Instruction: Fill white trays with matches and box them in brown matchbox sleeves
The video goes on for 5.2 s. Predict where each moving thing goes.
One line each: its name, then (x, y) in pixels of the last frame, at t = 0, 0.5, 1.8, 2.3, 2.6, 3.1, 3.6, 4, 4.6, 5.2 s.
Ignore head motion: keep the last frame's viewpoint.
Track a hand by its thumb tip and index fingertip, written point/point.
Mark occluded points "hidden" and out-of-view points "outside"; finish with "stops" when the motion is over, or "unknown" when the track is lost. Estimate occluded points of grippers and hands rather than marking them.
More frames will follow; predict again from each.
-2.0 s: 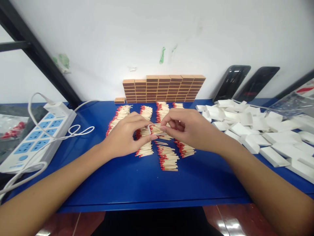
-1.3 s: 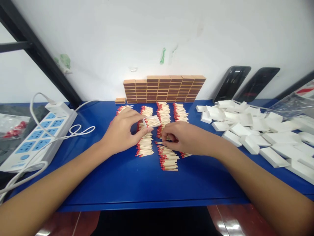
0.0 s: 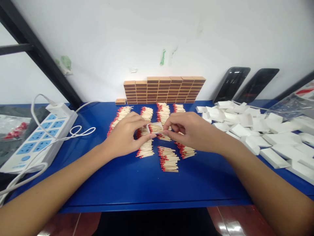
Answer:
right hand: (165, 133)/(167, 136) (173, 148)/(175, 149) (174, 146)/(177, 148) (173, 146)/(175, 147) (173, 145)/(176, 147) (171, 146)/(174, 148) (170, 145)/(173, 148) (170, 145)/(172, 148) (170, 144)/(175, 147) (172, 143)/(174, 145)

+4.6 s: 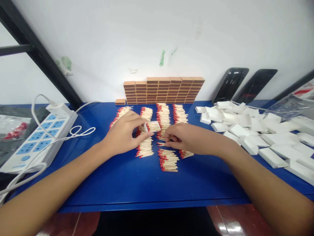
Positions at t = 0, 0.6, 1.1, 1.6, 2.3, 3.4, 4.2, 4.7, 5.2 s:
white matchbox tray: (154, 127) (153, 127) (153, 127) (157, 131) (157, 132) (157, 133) (156, 130) (153, 125) (153, 126)
red-tipped match: (162, 144) (163, 144) (163, 142) (158, 125) (157, 127) hidden hidden hidden hidden
left hand: (153, 134)/(150, 125) (153, 133)/(150, 125) (153, 134)/(150, 124) (157, 139)/(154, 128) (157, 140)/(156, 129) (160, 143)/(156, 134) (158, 139)/(156, 128) (154, 132)/(150, 123) (154, 133)/(151, 123)
right hand: (169, 144)/(174, 147) (171, 143)/(173, 145) (168, 141)/(173, 145) (162, 126)/(165, 129) (160, 129)/(158, 128) (160, 135)/(159, 137) (170, 131)/(163, 134) (173, 142)/(171, 146) (172, 144)/(172, 146)

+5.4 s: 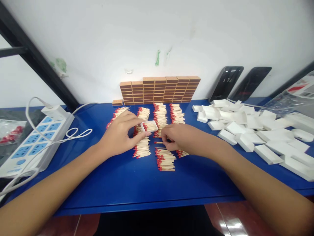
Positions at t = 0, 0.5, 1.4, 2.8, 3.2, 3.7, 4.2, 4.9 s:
white matchbox tray: (150, 127) (152, 131) (153, 131) (151, 127) (151, 127) (151, 127) (151, 128) (154, 132)
red-tipped match: (159, 142) (154, 129) hidden hidden hidden hidden hidden hidden
left hand: (151, 134)/(148, 124) (153, 138)/(151, 128) (154, 140)/(151, 131) (151, 134)/(149, 125) (151, 135)/(148, 125) (151, 135)/(148, 125) (151, 135)/(148, 125) (155, 141)/(152, 130)
right hand: (171, 144)/(170, 146) (163, 134)/(165, 134) (159, 133)/(159, 134) (170, 140)/(170, 144) (171, 142)/(172, 145) (170, 142)/(170, 144) (165, 140)/(170, 143) (156, 129)/(161, 131)

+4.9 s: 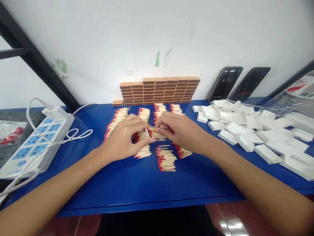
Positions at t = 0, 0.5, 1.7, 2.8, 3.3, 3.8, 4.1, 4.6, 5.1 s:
right hand: (156, 129)/(161, 132) (159, 129)/(164, 132) (155, 133)/(157, 127) (156, 132)/(158, 127) (156, 128)/(160, 127) (152, 132)/(158, 135) (151, 130)/(156, 134) (150, 127)/(154, 133) (150, 127)/(154, 133)

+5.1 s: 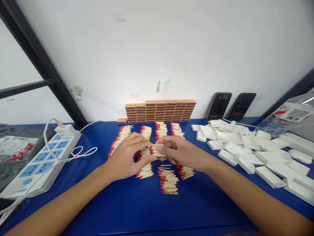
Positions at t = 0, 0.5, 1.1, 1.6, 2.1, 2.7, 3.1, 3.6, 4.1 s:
white matchbox tray: (156, 150) (154, 145) (161, 130) (164, 126) (165, 125) (163, 130) stops
brown matchbox sleeve: (151, 102) (151, 102) (150, 101) (148, 98) (149, 123) (149, 126) (147, 126) (148, 128) (146, 129)
left hand: (155, 158)/(156, 147) (152, 154)/(152, 140) (151, 105)/(148, 101) (147, 101)/(148, 101) (145, 129)/(150, 123) (144, 132)/(150, 124) (148, 135)/(147, 123) (145, 134)/(149, 123) (149, 135)/(147, 121)
right hand: (154, 148)/(157, 153) (155, 154)/(154, 143) (162, 135)/(162, 129) (165, 131)/(165, 126) (164, 129)/(168, 125) (161, 136)/(166, 130) (162, 135)/(165, 128) (162, 136)/(165, 128) (162, 135)/(162, 125)

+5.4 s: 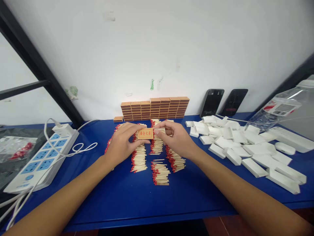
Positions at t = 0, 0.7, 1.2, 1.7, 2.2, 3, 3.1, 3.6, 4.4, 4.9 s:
white matchbox tray: (158, 133) (158, 133) (158, 133) (157, 133) (158, 133) (158, 132) (158, 132) (157, 133) (141, 137) (145, 139)
left hand: (149, 142)/(146, 127) (150, 143)/(146, 128) (150, 144)/(147, 129) (150, 142)/(146, 128) (150, 143)/(147, 128) (150, 142)/(148, 128) (150, 142)/(148, 128) (151, 143)/(149, 128) (144, 138)/(145, 129) (142, 138)/(148, 130)
right hand: (153, 131)/(155, 132) (155, 130)/(154, 131) (154, 130)/(155, 133) (154, 129)/(154, 132) (152, 133)/(154, 134) (156, 127)/(153, 126) (156, 128)/(153, 127) (157, 126)/(153, 121) (144, 143)/(145, 129) (142, 145)/(153, 135)

